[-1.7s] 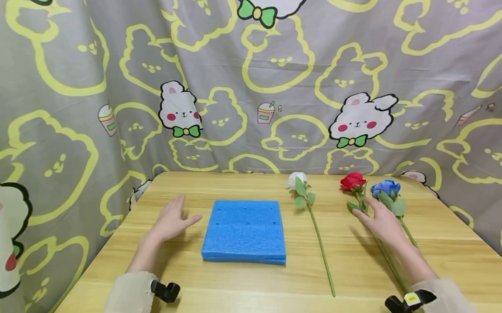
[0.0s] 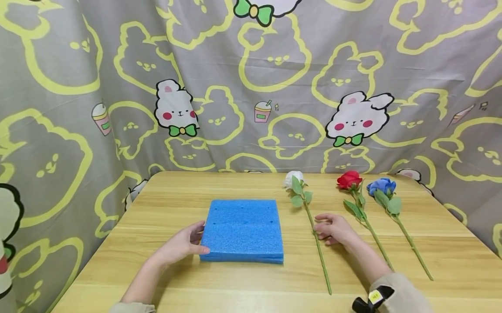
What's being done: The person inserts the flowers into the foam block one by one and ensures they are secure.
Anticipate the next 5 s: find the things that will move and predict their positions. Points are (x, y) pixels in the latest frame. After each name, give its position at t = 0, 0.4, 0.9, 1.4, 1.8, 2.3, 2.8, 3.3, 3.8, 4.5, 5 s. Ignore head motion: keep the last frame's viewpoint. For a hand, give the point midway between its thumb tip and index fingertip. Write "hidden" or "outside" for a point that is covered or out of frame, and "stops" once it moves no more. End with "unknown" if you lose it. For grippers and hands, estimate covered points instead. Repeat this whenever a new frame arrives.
white artificial rose: (309, 215) (309, 215) (310, 215) (308, 215) (308, 214) (308, 202) (311, 191) (313, 180) (315, 175) (295, 156) (274, 147)
right hand: (316, 224) (314, 226) (315, 226) (314, 228) (312, 229) (313, 219) (313, 218) (311, 207) (304, 205) (287, 186) (267, 181)

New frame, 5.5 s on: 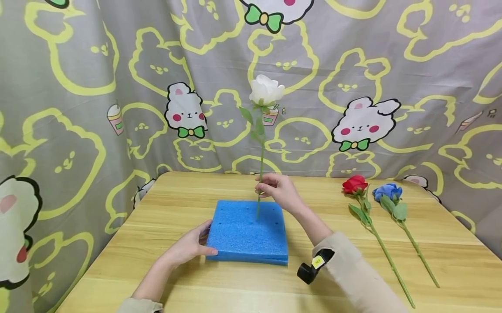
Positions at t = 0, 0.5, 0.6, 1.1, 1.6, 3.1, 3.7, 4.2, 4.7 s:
white artificial rose: (262, 150) (250, 148) (247, 148) (233, 150) (229, 152) (218, 157) stops
right hand: (257, 184) (243, 180) (240, 179) (227, 179) (222, 182) (217, 192) stops

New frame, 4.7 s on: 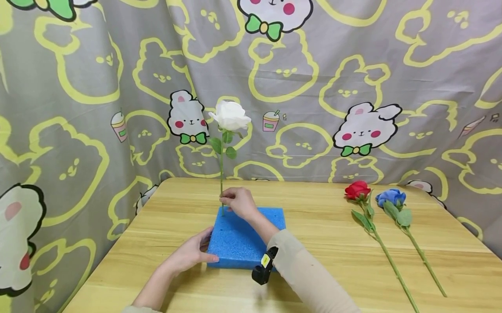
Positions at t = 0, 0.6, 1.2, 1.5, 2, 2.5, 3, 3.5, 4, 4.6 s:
right hand: (219, 199) (221, 199) (237, 195) (252, 193) (284, 203) (323, 208) (362, 214) (391, 224) (393, 238) (385, 241)

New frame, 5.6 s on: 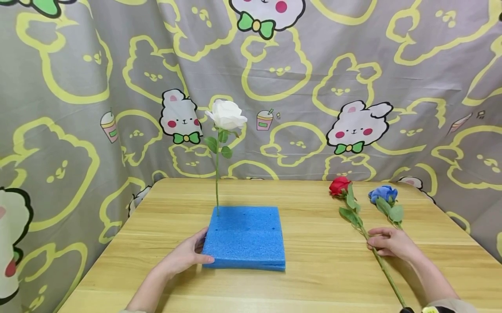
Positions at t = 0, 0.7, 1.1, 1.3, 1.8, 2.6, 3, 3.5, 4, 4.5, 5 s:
red artificial rose: (362, 228) (354, 225) (355, 214) (354, 212) (344, 204) (337, 185) (330, 171) (318, 157) (298, 151) (274, 154) (264, 153)
right hand: (372, 240) (364, 240) (361, 232) (359, 230) (349, 226) (336, 214) (326, 202) (312, 190) (292, 182) (268, 185) (257, 184)

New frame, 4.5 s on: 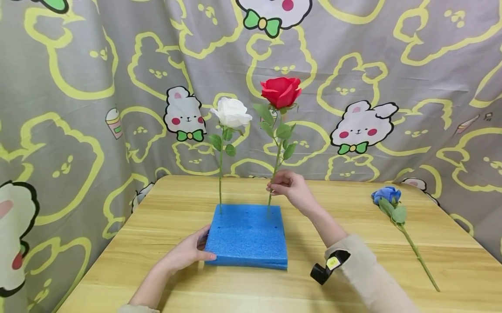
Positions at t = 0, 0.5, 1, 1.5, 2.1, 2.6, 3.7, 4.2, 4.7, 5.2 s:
red artificial rose: (278, 153) (268, 152) (261, 155) (255, 158) (252, 159) stops
right hand: (272, 184) (260, 183) (254, 183) (249, 185) (247, 186) (246, 188) stops

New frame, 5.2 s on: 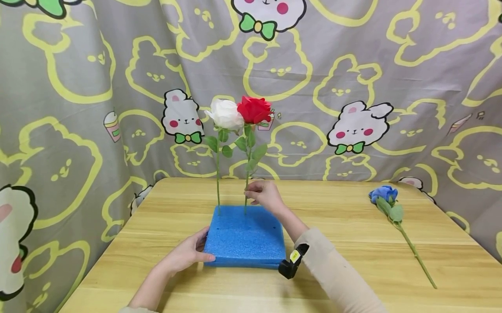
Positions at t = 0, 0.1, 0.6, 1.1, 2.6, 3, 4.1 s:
right hand: (245, 192) (245, 193) (254, 189) (282, 189) (414, 212) (424, 225) (415, 237)

